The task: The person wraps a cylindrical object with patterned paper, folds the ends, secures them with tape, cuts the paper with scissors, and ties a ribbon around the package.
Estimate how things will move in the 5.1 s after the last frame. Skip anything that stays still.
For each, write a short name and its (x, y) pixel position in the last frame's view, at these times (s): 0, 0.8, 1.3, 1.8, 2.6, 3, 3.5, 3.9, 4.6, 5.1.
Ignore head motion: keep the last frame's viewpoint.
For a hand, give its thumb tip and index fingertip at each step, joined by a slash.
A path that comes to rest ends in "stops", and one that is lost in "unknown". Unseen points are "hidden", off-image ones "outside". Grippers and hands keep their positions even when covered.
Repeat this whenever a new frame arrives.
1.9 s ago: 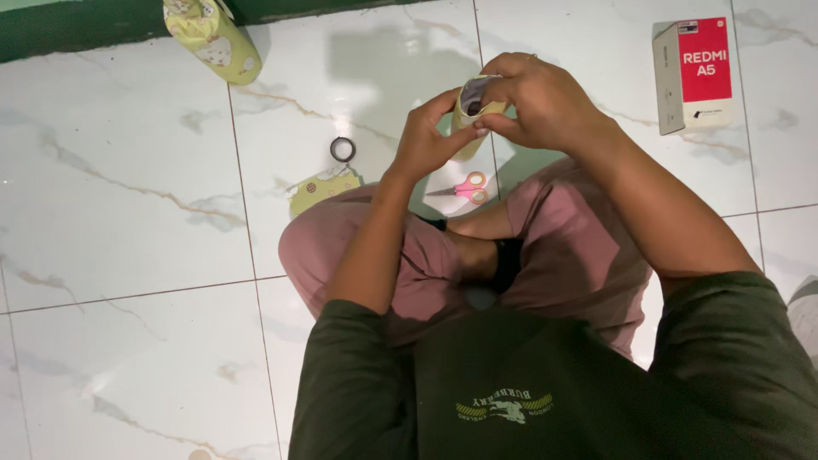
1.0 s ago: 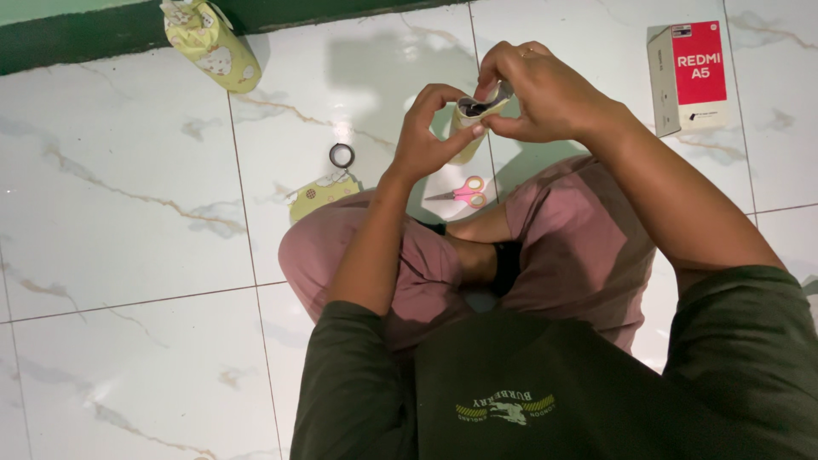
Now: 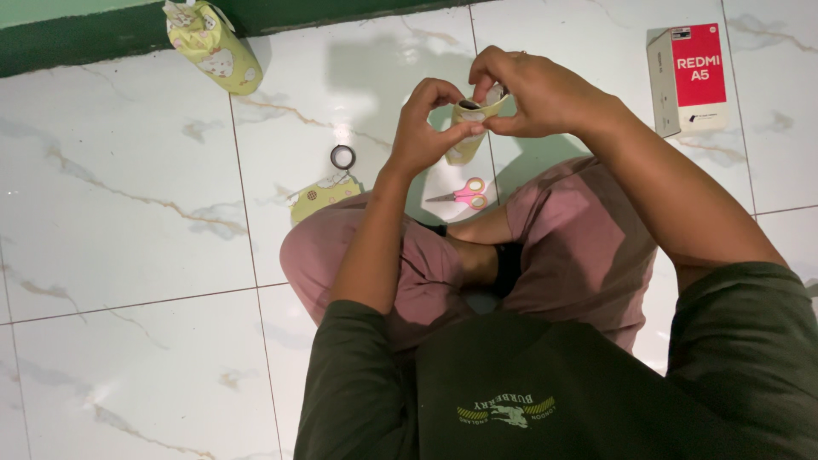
cylinder wrapped in yellow patterned paper: (470, 129) (470, 126) (471, 124) (472, 127) (463, 119) (464, 120) (464, 119) (461, 124) (457, 121) (447, 119)
left hand: (479, 128)/(457, 100) (474, 142)/(449, 108) (470, 133)/(447, 103) (463, 127)/(446, 101) (460, 123)/(440, 85) (462, 130)/(444, 84) (458, 128)/(440, 94) (452, 123)/(437, 99) (439, 118)/(442, 104) (468, 130)/(434, 102)
right hand: (486, 126)/(480, 78) (487, 120)/(477, 81) (485, 127)/(477, 74) (478, 129)/(476, 100) (480, 139)/(486, 80) (475, 126)/(485, 87) (470, 120)/(485, 87) (465, 126)/(479, 90) (453, 145)/(467, 107) (451, 142)/(473, 102)

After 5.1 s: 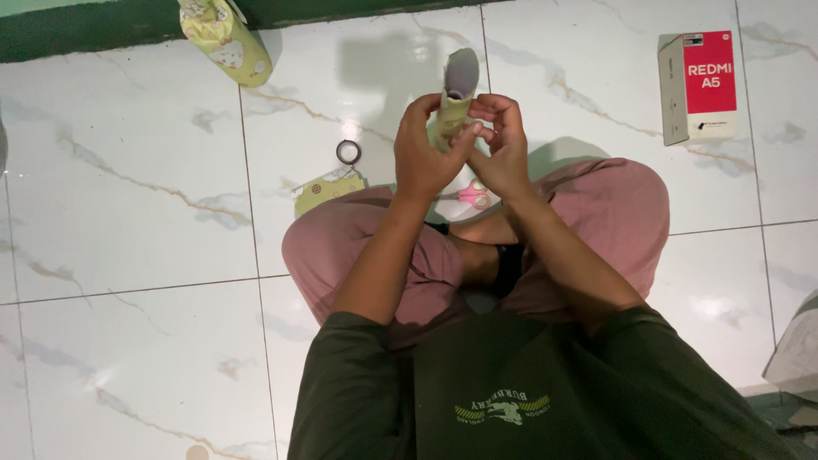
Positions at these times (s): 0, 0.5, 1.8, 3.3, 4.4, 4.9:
cylinder wrapped in yellow patterned paper: (454, 115) (450, 114) (457, 136) (461, 132) (450, 135) (451, 135)
left hand: (475, 128)/(442, 98) (464, 118)/(438, 96) (460, 127)/(453, 110) (460, 133)/(467, 104) (453, 120)/(452, 108) (451, 109)/(451, 101)
right hand: (457, 138)/(481, 99) (462, 136)/(486, 93) (468, 125)/(474, 74) (483, 107)/(483, 99) (462, 124)/(467, 106) (461, 111)/(464, 104)

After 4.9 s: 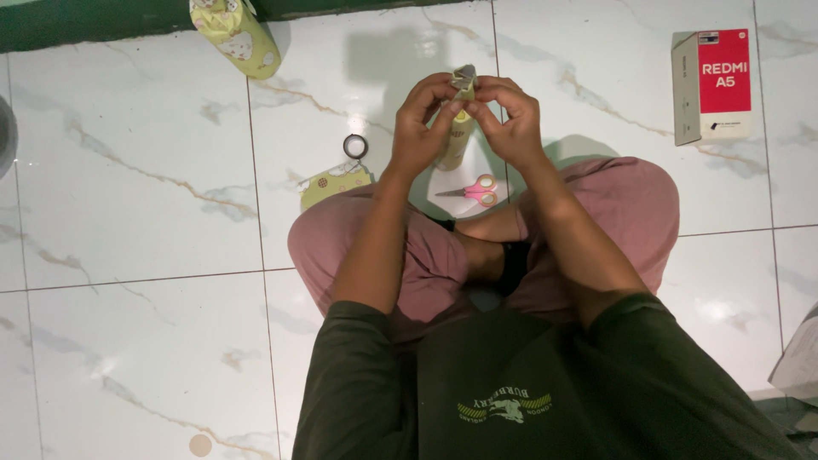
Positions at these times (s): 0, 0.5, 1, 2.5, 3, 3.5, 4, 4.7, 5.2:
left hand: (458, 104)/(458, 95) (462, 105)/(457, 100) (457, 100)/(445, 68) (455, 93)/(454, 84) (455, 106)/(455, 94) (457, 106)/(450, 97) (454, 101)/(449, 89) (450, 99)/(449, 90) (450, 92)/(449, 71)
right hand: (468, 106)/(471, 99) (476, 110)/(478, 65) (472, 104)/(476, 92) (471, 96)/(478, 51) (469, 105)/(478, 96) (466, 103)/(466, 89) (469, 101)/(469, 88) (467, 99)/(469, 85) (473, 100)/(475, 66)

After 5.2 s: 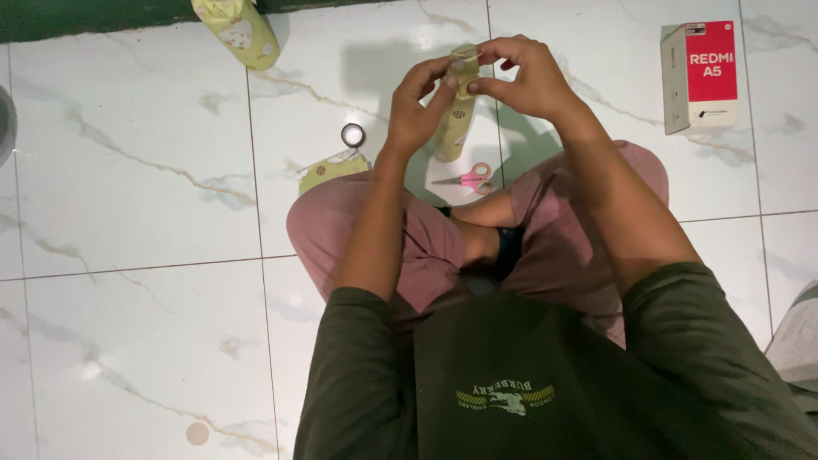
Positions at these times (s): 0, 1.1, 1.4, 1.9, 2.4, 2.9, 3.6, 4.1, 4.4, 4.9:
cylinder wrapped in yellow patterned paper: (456, 112) (459, 113) (456, 121) (457, 122) (456, 122) (453, 115) (474, 94) (517, 90) (453, 100) (462, 138)
left hand: (451, 81)/(449, 60) (469, 110)/(453, 60) (467, 104)/(459, 67) (461, 103)/(462, 72) (456, 114)/(463, 65) (465, 94)/(460, 53) (447, 101)/(442, 88) (452, 102)/(441, 77) (439, 85)/(427, 64) (442, 89)/(428, 65)
right hand: (473, 89)/(475, 56) (470, 86)/(473, 68) (473, 83)/(466, 70) (485, 103)/(466, 84) (482, 101)/(465, 92) (486, 100)/(471, 67) (459, 105)/(483, 74) (451, 102)/(455, 92) (452, 117)/(452, 89) (468, 100)/(460, 73)

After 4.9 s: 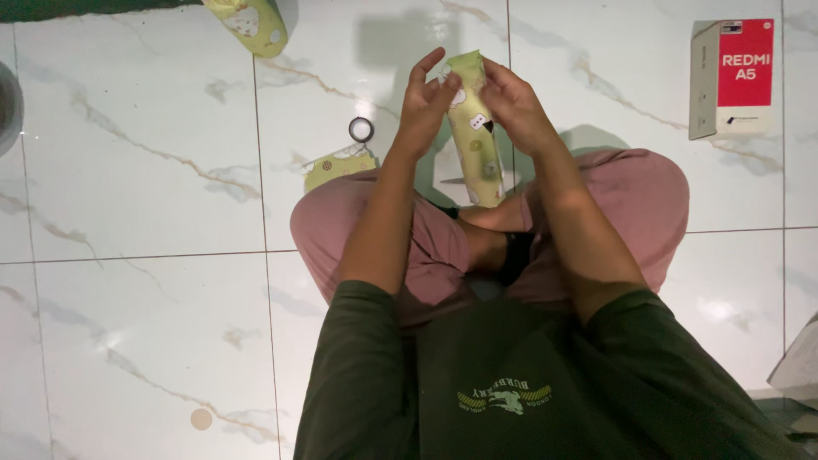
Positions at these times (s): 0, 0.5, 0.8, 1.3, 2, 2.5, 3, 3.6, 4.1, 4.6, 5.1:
cylinder wrapped in yellow patterned paper: (474, 130) (506, 90) (457, 100) (425, 78) (475, 61) (496, 60) (488, 59) (470, 60) (462, 54) (483, 82) (485, 92)
black tape roll: (362, 129) (362, 129) (381, 128) (415, 125) (466, 121) (451, 132) (461, 125) (455, 119) (460, 120) (485, 130) (501, 129)
left hand: (455, 78)/(441, 51) (433, 70)/(446, 79) (414, 79)/(416, 91) (387, 86)/(349, 67) (444, 86)/(405, 75) (445, 84)/(414, 75) (442, 78)/(426, 76) (436, 82)/(449, 90) (432, 74)/(445, 84) (451, 109)/(433, 100) (458, 105)/(435, 74)
right hand: (482, 91)/(475, 61) (465, 104)/(462, 67) (422, 114)/(422, 79) (374, 135)/(381, 126) (471, 119)/(474, 110) (461, 132)/(461, 113) (463, 134)/(463, 119) (468, 134)/(467, 133) (474, 125)/(478, 124) (495, 109)/(496, 107) (492, 107)/(492, 104)

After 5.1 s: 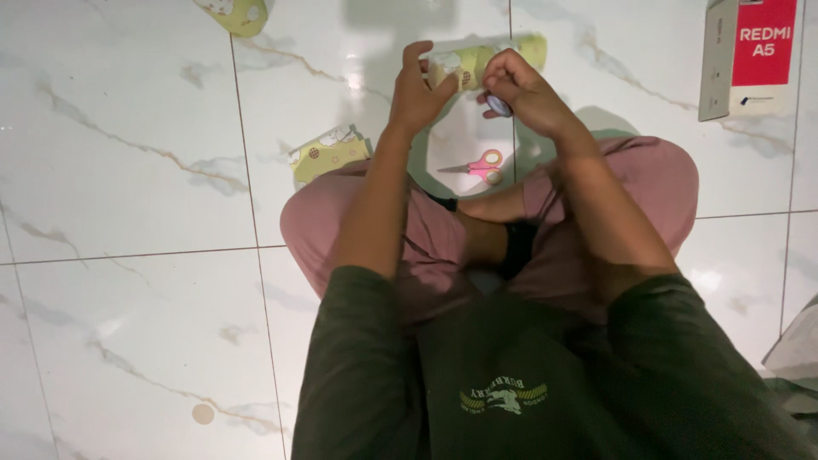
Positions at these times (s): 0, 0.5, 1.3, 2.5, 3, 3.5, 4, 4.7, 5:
cylinder wrapped in yellow patterned paper: (481, 64) (480, 109) (477, 107) (473, 108) (471, 106) (472, 107) (471, 108) (490, 81) (492, 81)
black tape roll: (498, 105) (476, 82) (497, 86) (474, 86) (475, 90) (473, 93) (479, 92) (463, 79) (460, 83)
left hand: (452, 80)/(427, 46) (457, 73)/(453, 52) (462, 83)/(458, 52) (454, 73)/(449, 57) (456, 77)/(452, 56) (457, 77)/(452, 57) (458, 84)/(447, 58) (458, 97)/(436, 87) (451, 103)/(431, 97)
right hand: (488, 81)/(488, 78) (481, 71)/(472, 73) (472, 85)/(466, 76) (475, 96)/(473, 76) (481, 101)/(478, 85) (481, 111)/(479, 85) (483, 107)/(478, 80) (467, 69)/(463, 63) (459, 79)/(481, 72)

